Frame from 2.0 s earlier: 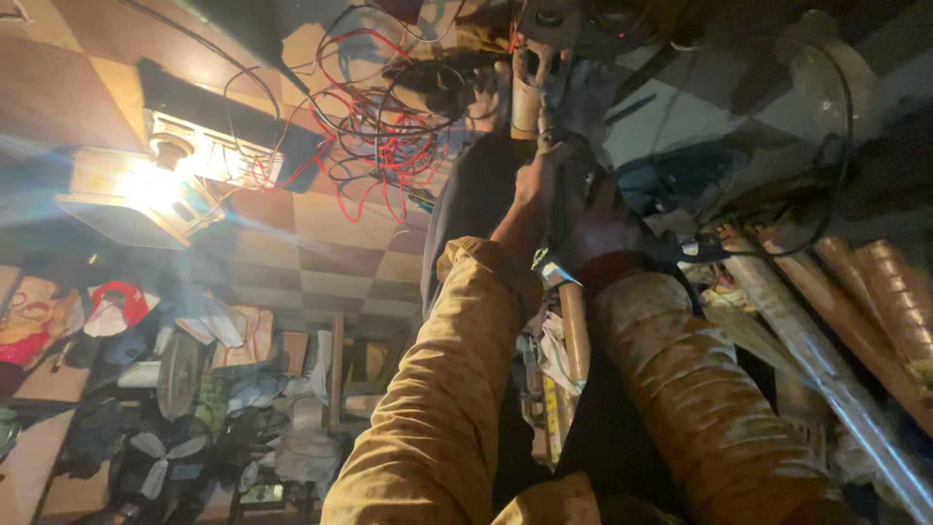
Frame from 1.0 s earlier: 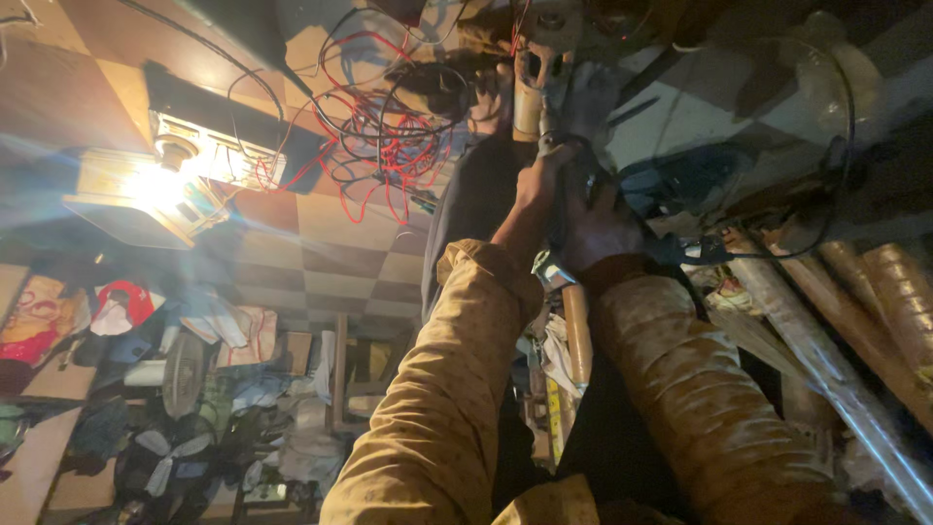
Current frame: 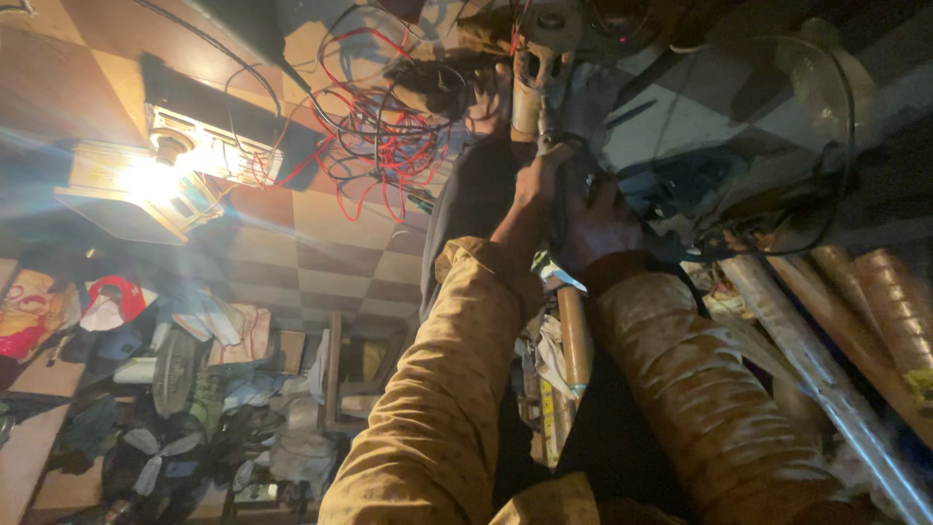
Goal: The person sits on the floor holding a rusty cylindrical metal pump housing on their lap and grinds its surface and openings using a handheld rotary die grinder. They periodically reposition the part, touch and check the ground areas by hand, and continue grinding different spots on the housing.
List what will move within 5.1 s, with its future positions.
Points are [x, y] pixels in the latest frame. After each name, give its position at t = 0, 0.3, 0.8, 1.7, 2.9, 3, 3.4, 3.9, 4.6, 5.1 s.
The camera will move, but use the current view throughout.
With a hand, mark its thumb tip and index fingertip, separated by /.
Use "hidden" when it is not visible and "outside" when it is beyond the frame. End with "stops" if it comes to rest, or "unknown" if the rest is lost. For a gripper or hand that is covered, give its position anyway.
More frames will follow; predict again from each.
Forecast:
gray corded drill with red label: [571, 174] [573, 172] [572, 173] [576, 169] [576, 168] [576, 167] [576, 167] [575, 169] [574, 176] [589, 186]
left hand: [564, 143]/[572, 160] [563, 148]/[567, 167] [567, 141]/[574, 159] [568, 137]/[575, 153] [568, 137]/[572, 154] [567, 136]/[568, 154] [566, 139]/[575, 147] [564, 144]/[576, 156] [574, 145]/[577, 166] [601, 155]/[606, 157]
right hand: [558, 228]/[574, 166] [559, 219]/[579, 159] [568, 210]/[580, 157] [568, 212]/[581, 160] [565, 223]/[579, 166] [566, 229]/[579, 168] [558, 233]/[579, 161] [563, 226]/[578, 156] [558, 221]/[575, 167] [573, 240]/[608, 187]

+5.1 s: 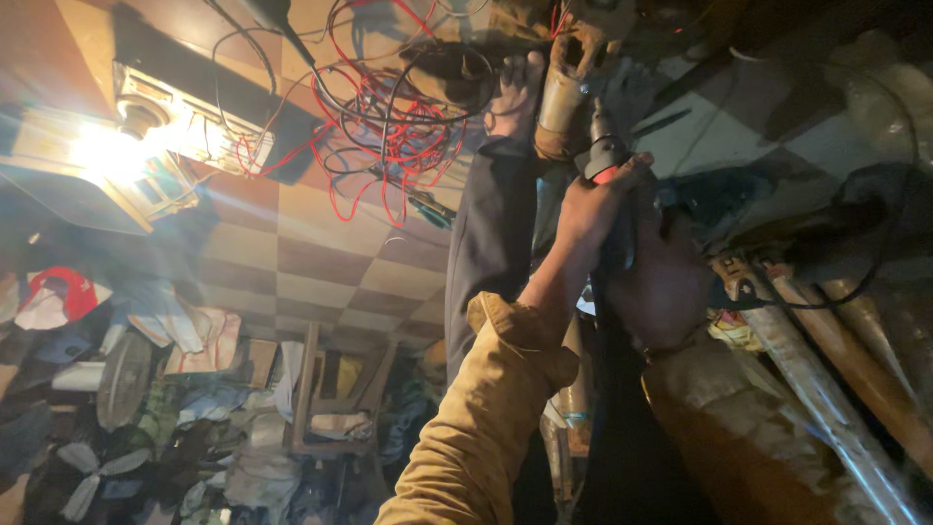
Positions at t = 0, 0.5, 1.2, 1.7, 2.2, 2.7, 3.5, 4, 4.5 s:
gray corded drill with red label: [618, 197] [660, 187] [697, 162] [696, 159] [695, 155] [698, 157] [698, 159] [700, 171] [692, 176]
rusty cylindrical pump housing: [567, 83] [570, 88] [586, 89] [595, 90] [587, 90] [579, 90] [572, 88] [562, 83] [538, 83]
left hand: [634, 162]/[634, 168] [603, 146]/[569, 108] [623, 153]/[615, 104] [635, 160]/[624, 108] [631, 157]/[599, 102] [634, 154]/[589, 100] [617, 146]/[595, 92] [582, 120]/[529, 96] [535, 107]/[513, 84]
right hand: [598, 256]/[643, 198] [634, 244]/[692, 183] [665, 228]/[724, 155] [668, 230]/[722, 152] [665, 225]/[720, 145] [667, 222]/[723, 157] [667, 220]/[700, 185] [667, 227]/[714, 181] [660, 236]/[734, 165]

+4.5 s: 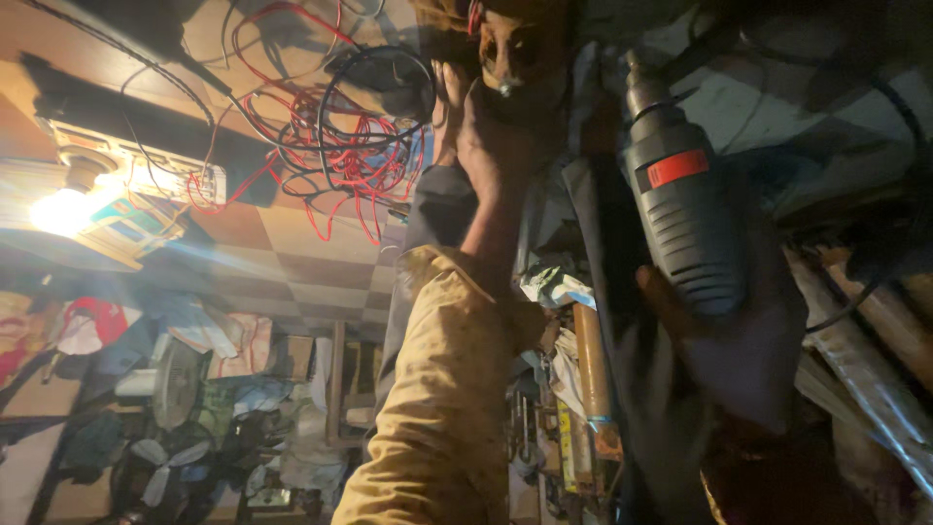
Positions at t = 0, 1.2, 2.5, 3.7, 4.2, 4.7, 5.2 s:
gray corded drill with red label: [679, 195] [663, 219] [720, 199] [705, 184] [719, 187] [701, 195] [702, 200]
rusty cylindrical pump housing: [510, 70] [522, 63] [587, 57] [588, 48] [596, 44] [584, 47] [571, 49]
left hand: [507, 100]/[479, 76] [527, 91]/[473, 85] [636, 90]/[551, 80] [625, 77]/[539, 68] [613, 104]/[543, 62] [621, 95]/[551, 60] [630, 89]/[548, 68]
right hand: [642, 271]/[734, 180] [664, 282]/[705, 205] [689, 286]/[754, 210] [673, 260]/[720, 188] [683, 266]/[736, 192] [670, 281]/[740, 191] [663, 273]/[703, 214]

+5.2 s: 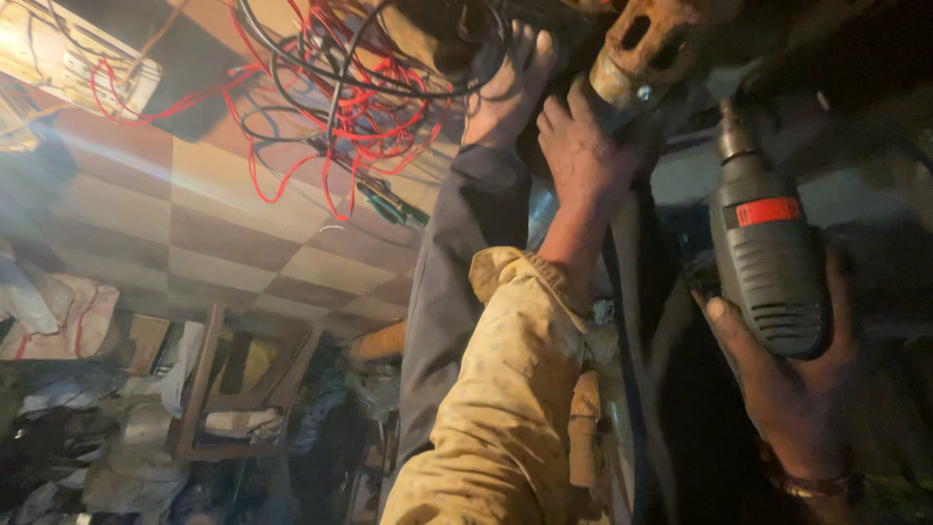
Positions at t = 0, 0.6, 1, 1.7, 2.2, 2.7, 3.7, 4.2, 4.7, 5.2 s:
gray corded drill with red label: [768, 241] [733, 259] [734, 236] [695, 228] [680, 227] [663, 229] [643, 226] stops
left hand: [656, 123]/[584, 79] [661, 111]/[597, 93] [658, 108]/[594, 91] [625, 133]/[619, 139] [659, 162]/[681, 191] [692, 189]/[668, 197] [665, 182]/[649, 200] [665, 179]/[659, 193] [663, 182]/[657, 200] [666, 176]/[658, 192]
right hand: [713, 304]/[763, 254] [710, 355]/[780, 267] [711, 319]/[783, 249] [662, 302]/[719, 240] [641, 303]/[719, 227] [622, 303]/[709, 220] [604, 292]/[677, 236] [608, 287]/[685, 228] [608, 292]/[686, 220] [607, 293]/[689, 220]

